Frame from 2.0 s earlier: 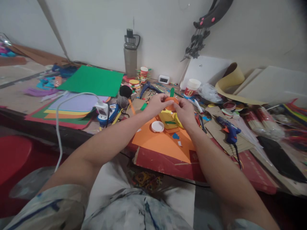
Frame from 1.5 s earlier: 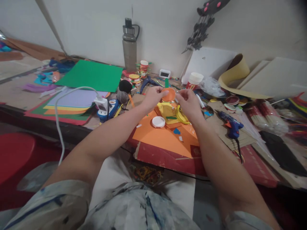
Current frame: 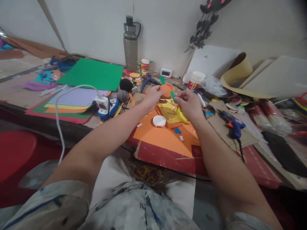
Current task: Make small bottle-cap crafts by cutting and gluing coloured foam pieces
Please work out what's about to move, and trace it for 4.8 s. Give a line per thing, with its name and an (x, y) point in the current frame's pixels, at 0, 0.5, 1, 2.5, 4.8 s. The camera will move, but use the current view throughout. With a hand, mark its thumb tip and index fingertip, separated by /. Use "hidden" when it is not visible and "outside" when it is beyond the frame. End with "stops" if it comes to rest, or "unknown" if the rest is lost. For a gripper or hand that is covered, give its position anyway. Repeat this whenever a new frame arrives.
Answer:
orange foam-covered bottle cap with green tab: (167, 89) (169, 91) (167, 90) (161, 87) (161, 89)
small green foam strip: (174, 97) (172, 99) (171, 99) (167, 104) (167, 111)
blue hot glue gun: (233, 125) (233, 125) (233, 125) (233, 125) (195, 89)
left hand: (167, 92)/(168, 91) (170, 94)/(169, 92) (168, 93)/(168, 91) (161, 89)/(162, 88) (161, 90)/(160, 90)
right hand: (173, 98)/(177, 97) (172, 101)/(177, 98) (172, 97)/(173, 103) (168, 105)/(170, 111) (185, 99)/(187, 94)

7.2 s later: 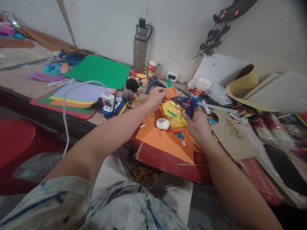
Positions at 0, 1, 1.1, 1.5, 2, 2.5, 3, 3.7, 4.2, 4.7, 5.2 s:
blue hot glue gun: (189, 103) (190, 104) (189, 104) (189, 104) (191, 103) (189, 104) (190, 104) (221, 118) (242, 128) (241, 135) (241, 135)

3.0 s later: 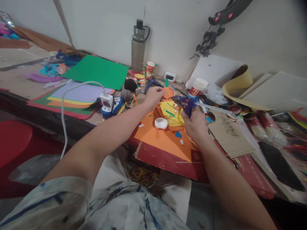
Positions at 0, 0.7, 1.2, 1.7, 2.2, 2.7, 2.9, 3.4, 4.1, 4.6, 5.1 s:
orange foam-covered bottle cap with green tab: (168, 93) (167, 91) (169, 91) (169, 91) (170, 91) (173, 95) (175, 96) (174, 96) (175, 97) (172, 96) (169, 94)
small green foam strip: (170, 113) (170, 113) (170, 113) (169, 112) (169, 111) (175, 104) (175, 103) (175, 104) (176, 105) (174, 103) (173, 100)
blue hot glue gun: (187, 103) (217, 117) (238, 127) (236, 134) stops
left hand: (166, 92)/(166, 93) (164, 91)/(164, 91) (165, 91)/(166, 91) (165, 90)/(165, 90) (167, 90)/(166, 91) (171, 95)/(170, 95) (172, 96)/(171, 95) (173, 97)/(171, 95) (173, 98)/(172, 96) (171, 96)/(169, 95) (171, 94)/(166, 92)

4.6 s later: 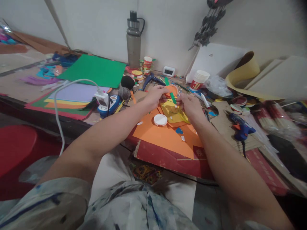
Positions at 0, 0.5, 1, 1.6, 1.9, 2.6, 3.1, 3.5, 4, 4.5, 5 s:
orange foam-covered bottle cap with green tab: (171, 91) (168, 89) (167, 89) (168, 90) (169, 91) (174, 92) (177, 91) (165, 83) (166, 84) (169, 83) (176, 88)
small green foam strip: (173, 98) (171, 96) (171, 97) (172, 98) (172, 98) (173, 101) (175, 99) (168, 90) (168, 92) (169, 92) (175, 99)
white bottle cap: (160, 119) (160, 119) (160, 119) (160, 119) (160, 119) (160, 119) (160, 119) (160, 119) (163, 114) (177, 96) (182, 89)
left hand: (170, 90)/(168, 90) (169, 88)/(164, 87) (169, 92)/(163, 88) (171, 93)/(164, 88) (171, 94)/(163, 89) (177, 94)/(173, 88) (174, 85)/(172, 90) (162, 77)/(161, 83) (165, 78)/(164, 82) (168, 76)/(168, 78) (179, 84)/(179, 81)
right hand: (179, 91)/(177, 101) (177, 98)/(173, 104) (174, 100)/(174, 107) (177, 98)/(176, 103) (176, 94)/(176, 100) (177, 93)/(179, 99) (179, 92)/(182, 97) (158, 116)/(158, 111) (160, 119)/(157, 110) (171, 100)/(176, 90) (177, 95)/(186, 81)

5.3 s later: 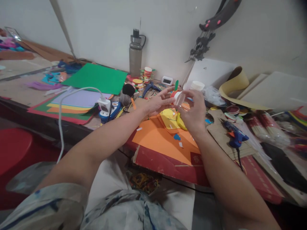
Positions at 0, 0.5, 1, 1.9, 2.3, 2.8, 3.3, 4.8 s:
orange foam-covered bottle cap with green tab: (173, 96) (174, 97) (173, 97) (172, 100) (171, 99) (173, 98) (173, 97) (162, 85)
small green foam strip: hidden hidden hidden (178, 111) (175, 106) (176, 110) hidden (164, 93)
white bottle cap: (179, 98) (179, 99) (179, 98) (178, 98) (176, 96) (177, 99) (178, 98) (161, 120)
left hand: (178, 98)/(179, 88) (178, 102)/(180, 90) (177, 104)/(179, 89) (175, 94)/(178, 97) (171, 88)/(177, 95) (177, 98)/(177, 96) (176, 104)/(178, 90) (157, 75)/(164, 81)
right hand: (175, 103)/(180, 91) (177, 105)/(177, 92) (175, 103)/(181, 90) (181, 98)/(180, 96) (186, 94)/(179, 98) (177, 100)/(181, 94) (173, 102)/(180, 92) (169, 109)/(171, 110)

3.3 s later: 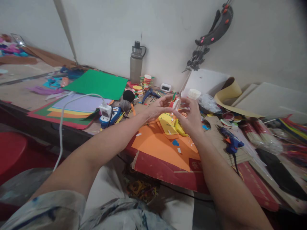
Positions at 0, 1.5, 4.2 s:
orange foam-covered bottle cap with green tab: (172, 103) (162, 93) (167, 98)
small green foam strip: hidden (163, 100) (166, 106)
white bottle cap: (177, 105) (160, 125) (160, 125)
left hand: (175, 110)/(177, 97) (156, 83)/(163, 89) (162, 90)/(168, 95)
right hand: (172, 109)/(179, 100) (168, 115)/(170, 116) unknown

